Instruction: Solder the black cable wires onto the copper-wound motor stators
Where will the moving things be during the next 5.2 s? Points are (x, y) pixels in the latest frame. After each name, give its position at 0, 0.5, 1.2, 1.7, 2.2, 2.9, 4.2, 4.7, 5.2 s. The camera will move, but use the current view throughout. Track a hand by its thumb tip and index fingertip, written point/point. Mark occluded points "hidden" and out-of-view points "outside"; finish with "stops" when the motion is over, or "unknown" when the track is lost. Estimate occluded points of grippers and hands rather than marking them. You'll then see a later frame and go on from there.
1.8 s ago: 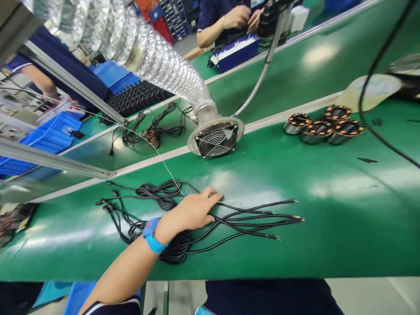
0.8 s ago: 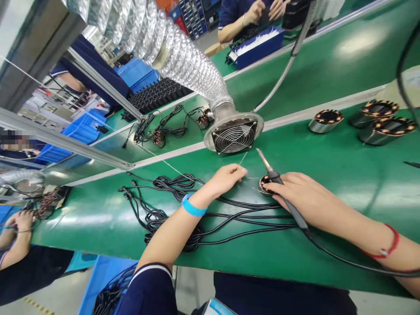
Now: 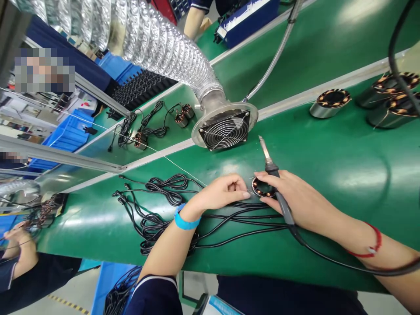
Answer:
soldering iron: (277, 186) (278, 182) (303, 176) (330, 193) (311, 195) (303, 200) (318, 201) (318, 199) (291, 187)
copper-wound motor stator: (263, 186) (263, 185) (272, 178) (272, 178) (272, 178) (272, 178) (272, 178) (272, 178) (267, 180)
thin silver solder wire: (177, 166) (174, 170) (177, 166) (169, 167) (166, 169) (152, 183) (159, 177) stops
left hand: (253, 192)/(243, 191) (250, 183)/(250, 185) (259, 210)/(259, 205) (263, 203)/(256, 202) (263, 193)/(268, 204) (273, 200)/(264, 206) (252, 183)/(247, 189) stops
right hand: (262, 192)/(253, 179) (263, 190)/(255, 176) (282, 181)/(277, 158) (292, 189)/(296, 168) (280, 192)/(281, 172) (272, 196)/(276, 179) (301, 199)/(297, 187) (302, 197)/(298, 188) (266, 181)/(257, 159)

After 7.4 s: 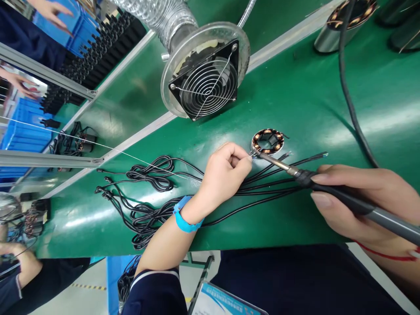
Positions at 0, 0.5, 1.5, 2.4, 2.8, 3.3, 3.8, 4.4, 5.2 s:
soldering iron: (341, 194) (338, 194) (287, 156) (286, 157) (329, 166) (352, 200) (347, 200) (340, 159) (285, 144)
thin silver solder wire: (138, 159) (137, 160) (131, 158) (143, 146) (138, 151) (142, 153) (141, 153) (140, 153) (133, 160)
left hand: (248, 160)/(246, 164) (249, 156)/(245, 161) (250, 155)/(246, 159) (240, 155)/(245, 161) (246, 156)/(246, 160) (246, 158)/(247, 164) (246, 157)/(247, 163) (247, 156)/(247, 162) (245, 151)/(236, 158)
right hand: (308, 190)/(307, 182) (304, 189)/(303, 182) (262, 157)/(256, 132) (265, 153)/(251, 132) (289, 156)/(288, 131) (313, 189)/(310, 181) (312, 190)/(311, 184) (291, 151)/(276, 125) (265, 155)/(250, 127)

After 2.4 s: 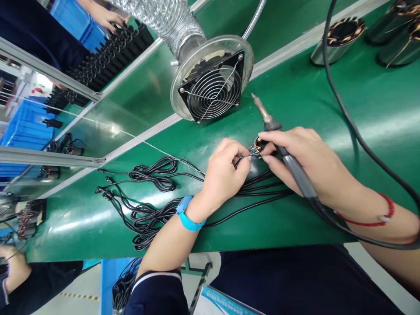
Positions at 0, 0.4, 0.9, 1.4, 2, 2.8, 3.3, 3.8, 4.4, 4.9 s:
soldering iron: (287, 157) (327, 164) (349, 197) (344, 197) (337, 158) (286, 146) (288, 148) (308, 134) (374, 59) (312, 107)
copper-wound motor stator: (265, 145) (270, 145) (270, 145) (270, 145) (270, 145) (265, 149) (267, 148) (238, 144) (185, 132) (185, 132)
copper-wound motor stator: (337, 40) (337, 40) (337, 40) (337, 40) (337, 40) (337, 40) (337, 40) (337, 40) (337, 40) (288, 110)
thin silver solder wire: (151, 145) (146, 149) (149, 151) (148, 151) (148, 152) (140, 158) (141, 159) (123, 150) (125, 137) (107, 149)
left hand: (243, 156)/(248, 161) (249, 157)/(249, 161) (248, 159)/(249, 164) (248, 158)/(249, 163) (250, 157)/(250, 162) (248, 152)/(239, 158) (254, 147)/(249, 159) (213, 135)/(218, 141) (214, 136)/(224, 140) (232, 150)/(234, 153)
right hand: (267, 154)/(255, 134) (290, 156)/(289, 132) (313, 188)/(310, 180) (312, 189)/(311, 182) (292, 151)/(278, 128) (266, 156)/(253, 129) (263, 151)/(253, 132) (280, 136)/(275, 112) (379, 64)/(347, 64) (294, 115)/(283, 111)

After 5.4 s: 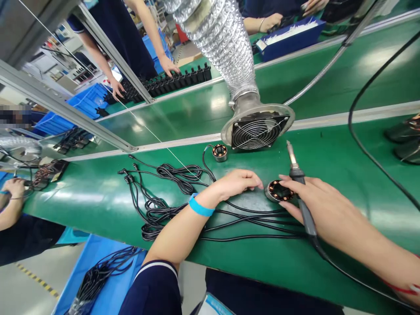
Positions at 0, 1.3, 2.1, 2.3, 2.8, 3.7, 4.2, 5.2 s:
soldering iron: (301, 192) (315, 186) (376, 190) (360, 196) (342, 200) (356, 186) (340, 200) (339, 202)
copper-wound motor stator: (279, 191) (294, 182) stops
bundled black cable: (161, 213) (166, 211) (175, 207) (173, 206) (173, 208) (168, 210) stops
thin silver solder wire: (164, 145) (178, 150) (189, 147) (191, 148) (194, 145) (181, 153) (182, 158) (185, 160)
left hand: (264, 183)/(262, 189) (283, 204)/(279, 203) (294, 209)/(281, 205) (298, 199)/(283, 194) (313, 201)/(289, 197) (268, 182)/(265, 183) stops
right hand: (283, 199)/(275, 186) (291, 189)/(291, 168) (332, 189)/(338, 168) (316, 194)/(324, 175) (307, 199)/(317, 182) (330, 180)/(328, 159) (319, 196)/(315, 197) (318, 199)/(315, 196)

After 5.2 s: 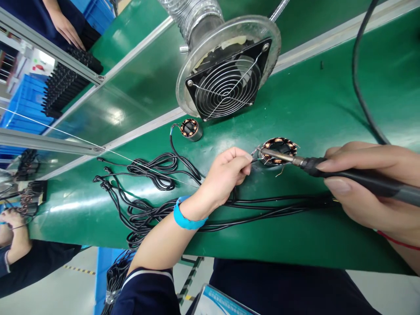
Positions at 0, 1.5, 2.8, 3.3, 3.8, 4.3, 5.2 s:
soldering iron: (351, 175) (303, 159) (366, 190) (365, 217) (359, 215) (360, 211) (306, 167)
thin silver solder wire: (131, 161) (126, 155) (135, 145) (139, 161) (142, 164) (142, 165) (137, 163)
left hand: (251, 157)/(247, 163) (251, 155)/(246, 161) (256, 168)/(254, 172) (260, 167)/(254, 172) (260, 166)/(252, 171) (260, 165)/(252, 170) (262, 163)/(254, 170)
right hand: (317, 174)/(312, 170) (271, 163)/(267, 133) (310, 180)/(320, 156) (327, 206)/(317, 199) (324, 208)/(315, 194) (312, 199)/(309, 192) (276, 165)/(272, 137)

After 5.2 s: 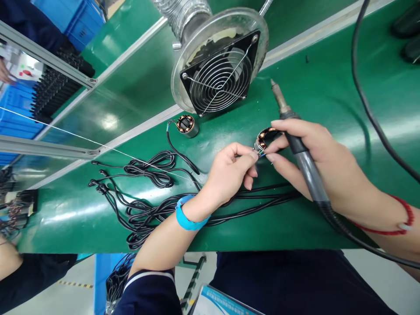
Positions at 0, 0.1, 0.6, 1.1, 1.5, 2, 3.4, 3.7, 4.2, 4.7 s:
soldering iron: (300, 149) (300, 148) (300, 151) (301, 149) (306, 147) (291, 138) (335, 191) (336, 191) (348, 132) (291, 140)
thin silver solder wire: (135, 158) (133, 158) (134, 145) (135, 145) (140, 134) (141, 130) (149, 135) (149, 135) (145, 133) (145, 133)
left hand: (258, 152)/(251, 159) (258, 151)/(252, 159) (257, 148)/(259, 155) (258, 156)/(262, 150) (258, 154)/(260, 161) (244, 149)/(251, 152) (245, 154)/(247, 160) stops
right hand: (272, 151)/(266, 123) (271, 153)/(264, 125) (269, 154)/(265, 124) (270, 155)/(264, 125) (271, 153)/(271, 117) (264, 141)/(255, 115) (304, 188)/(296, 177) (307, 191)/(298, 177) (290, 135)/(276, 105) (264, 151)/(258, 125)

